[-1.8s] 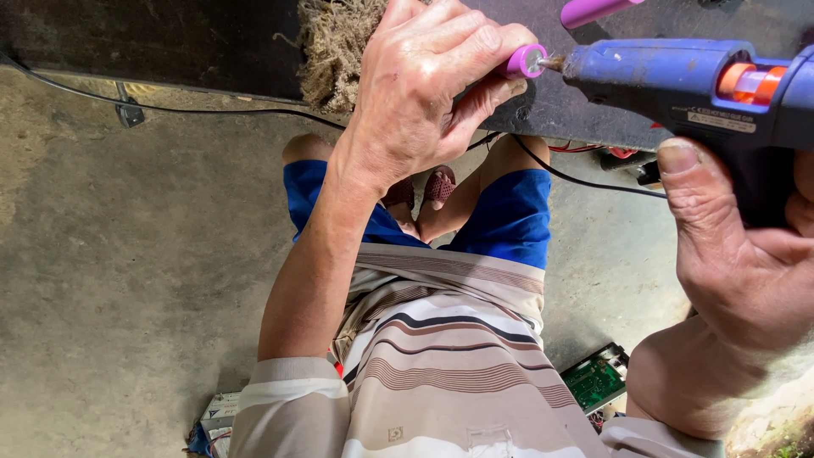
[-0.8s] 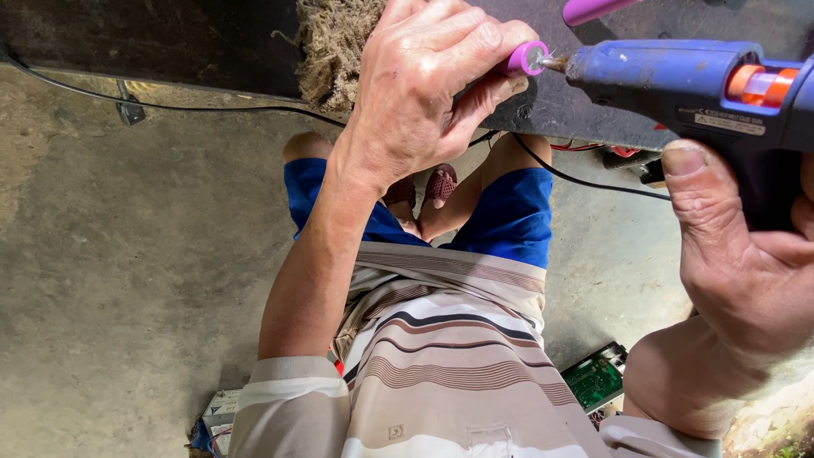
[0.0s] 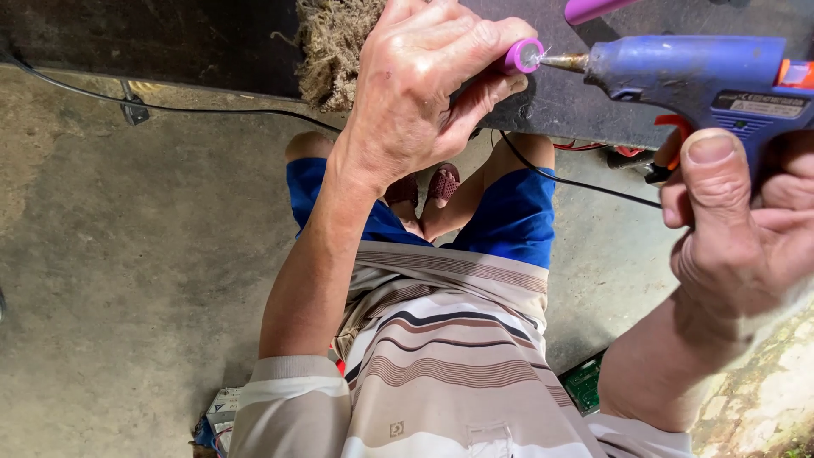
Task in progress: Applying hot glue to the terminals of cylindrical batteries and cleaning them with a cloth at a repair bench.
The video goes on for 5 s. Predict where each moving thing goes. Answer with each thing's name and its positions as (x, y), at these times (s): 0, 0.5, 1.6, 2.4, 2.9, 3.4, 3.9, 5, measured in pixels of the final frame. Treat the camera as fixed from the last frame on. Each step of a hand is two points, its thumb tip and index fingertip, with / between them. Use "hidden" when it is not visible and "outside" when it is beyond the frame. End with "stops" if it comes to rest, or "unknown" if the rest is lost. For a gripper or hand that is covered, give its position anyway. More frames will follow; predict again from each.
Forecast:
blue hot glue gun: (725, 84) (690, 85) (683, 80) (678, 102) (669, 108) (712, 171) (612, 174) (569, 178)
pink cylindrical battery: (521, 57) (522, 56) (524, 64) (522, 92) (521, 95) (514, 74) (521, 74) (523, 70)
left hand: (529, 64)/(528, 48) (527, 60)/(528, 44) (537, 74)/(533, 45) (519, 62)/(538, 62) (517, 79)/(533, 57) (519, 82)/(544, 36) (518, 88)/(547, 44) (520, 84)/(543, 45)
right hand: (707, 131)/(757, 146) (679, 122)/(660, 151) (680, 117)/(653, 143) (678, 129)/(673, 148) (664, 138)/(658, 159) (669, 191)/(747, 169) (612, 207)/(651, 185) (591, 209)/(594, 195)

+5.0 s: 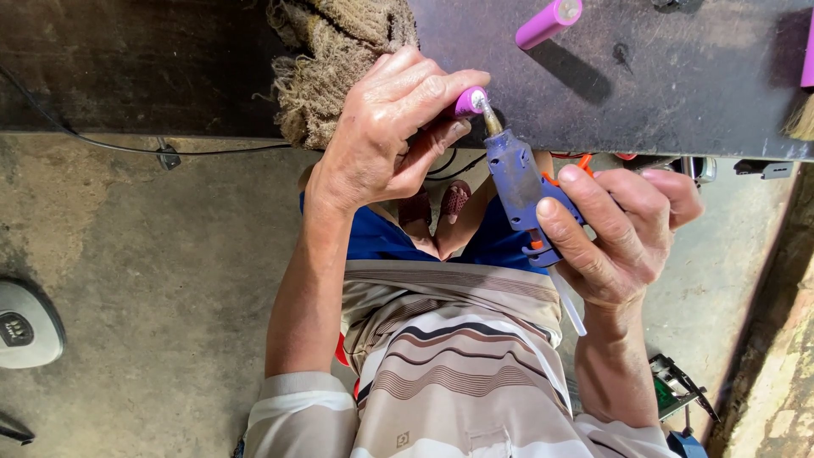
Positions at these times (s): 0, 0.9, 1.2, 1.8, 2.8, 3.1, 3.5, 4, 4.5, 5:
blue hot glue gun: (525, 191) (528, 193) (529, 197) (670, 200) (650, 160) (651, 152) (672, 92) (683, 110) stops
pink cylindrical battery: (469, 102) (470, 106) (471, 107) (461, 111) (465, 102) (454, 98) (453, 108) (450, 211) (442, 314) (401, 283)
left hand: (470, 114)/(482, 79) (469, 119)/(484, 85) (472, 118)/(486, 88) (471, 116)/(483, 82) (477, 118)/(482, 86) (471, 109)/(472, 87) (467, 122)/(474, 99) (467, 221)/(472, 195) (459, 321)/(457, 296) (408, 286)/(409, 267)
right hand: (551, 218)/(547, 205) (557, 220)/(551, 206) (562, 227)/(557, 208) (642, 239)/(626, 202) (646, 183)/(613, 211) (640, 170)/(629, 146) (639, 125)/(704, 53) (633, 131)/(740, 62) (489, 254)/(503, 243) (515, 304)/(510, 303)

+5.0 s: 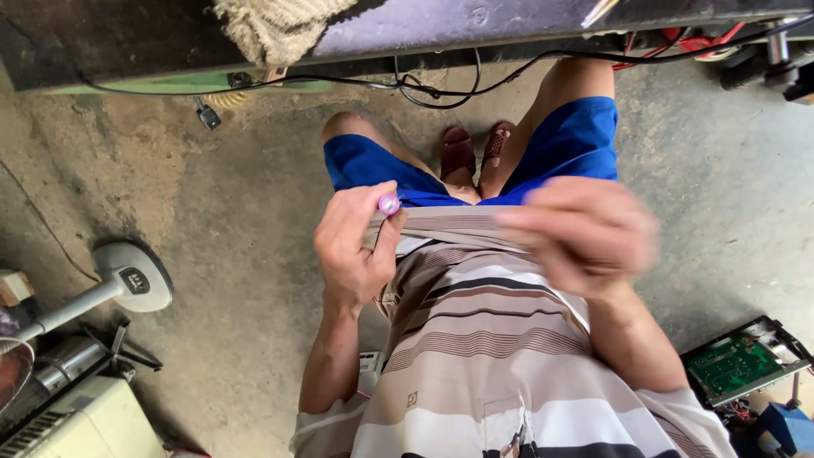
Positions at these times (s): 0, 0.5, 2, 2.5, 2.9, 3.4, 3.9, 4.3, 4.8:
blue hot glue gun: (603, 8) (603, 8) (603, 8) (603, 8) (603, 8) (603, 8) (603, 8) (603, 8) outside
pink cylindrical battery: (389, 204) (654, 254) (731, 255) (717, 254) (711, 270) (705, 274) (624, 193) outside outside
left hand: (398, 208)/(396, 186) (656, 251)/(668, 233) (727, 262)/(747, 240) (702, 242)/(733, 236) (712, 273)/(731, 263) (709, 279)/(723, 265) (644, 207)/(636, 188) outside outside
right hand: (513, 220)/(507, 219) (780, 299)/(808, 298) (740, 261)/(731, 257) (726, 256)/(701, 258) (813, 294)/(768, 294) (786, 277)/(790, 285) (772, 285)/(727, 289) (720, 82)/outside outside

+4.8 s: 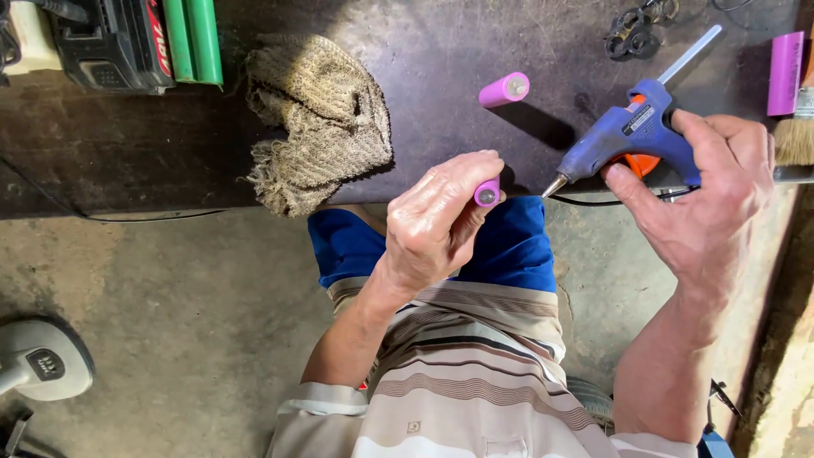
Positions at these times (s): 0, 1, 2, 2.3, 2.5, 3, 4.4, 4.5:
blue hot glue gun: (632, 127) (722, 214) (653, 217) (651, 216) (654, 215) (664, 215) (670, 211) (670, 210)
pink cylindrical battery: (487, 192) (520, 183) stops
left hand: (490, 194)/(496, 171) (512, 190)/(527, 164) (520, 191)/(529, 168) stops
right hand: (614, 161)/(675, 112) (724, 240)/(750, 193) (663, 261)/(702, 192) (658, 258)/(692, 196) (657, 256)/(698, 196) (673, 258)/(715, 190) (670, 241)/(716, 184) (665, 240)/(716, 184)

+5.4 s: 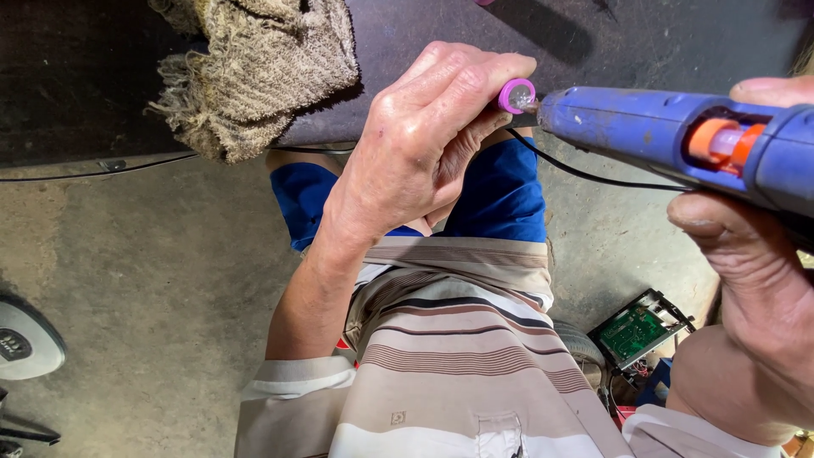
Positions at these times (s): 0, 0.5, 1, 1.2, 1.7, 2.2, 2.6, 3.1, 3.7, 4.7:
blue hot glue gun: (687, 140) (696, 131) (695, 138) (715, 141) (730, 105) (699, 108) (698, 101) (703, 104) (712, 107) (735, 127)
right hand: (678, 181)/(749, 103) (700, 186)/(756, 100) (694, 180)/(757, 103) (716, 180)/(768, 107) (761, 151)/(735, 156) (729, 128)/(701, 149) (730, 122)/(695, 144) (730, 128)/(703, 142) (734, 139)/(714, 137) (774, 150)/(703, 165)

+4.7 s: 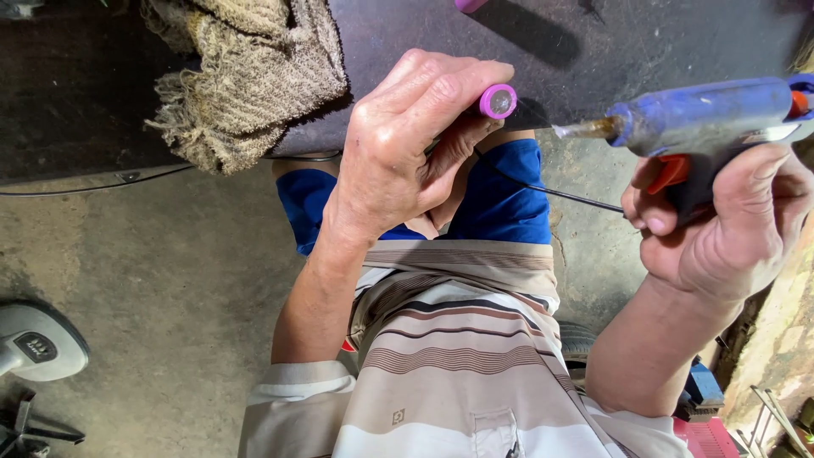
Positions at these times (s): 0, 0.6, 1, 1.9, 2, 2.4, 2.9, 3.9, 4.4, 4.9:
blue hot glue gun: (725, 127) outside (657, 217) (660, 247) (669, 244) (717, 252) (701, 227) (701, 233) (743, 233) (700, 225)
pink cylindrical battery: (497, 102) (487, 89) stops
beige woven cloth: (251, 74) (251, 74) (251, 74) (251, 74) (251, 74) (251, 74) (267, 44) (264, 65) (317, 126) (302, 159)
left hand: (493, 108)/(504, 78) (496, 102)/(503, 53) (573, 244)/(562, 225) (706, 259)/(717, 252) (703, 258)/(712, 253) (641, 260)/(649, 244) (257, 128)/(261, 114) (199, 167)/(173, 120) (250, 162)/(243, 126) (265, 186)/(143, 106)
right hand: (762, 151)/(696, 166) outside/(787, 179) (674, 238)/(637, 229) (678, 263)/(639, 259) (683, 263)/(644, 262) (734, 279)/(688, 258) (711, 254)/(661, 228) (688, 264)/(670, 232) (733, 271)/(718, 218) (701, 262)/(695, 220)

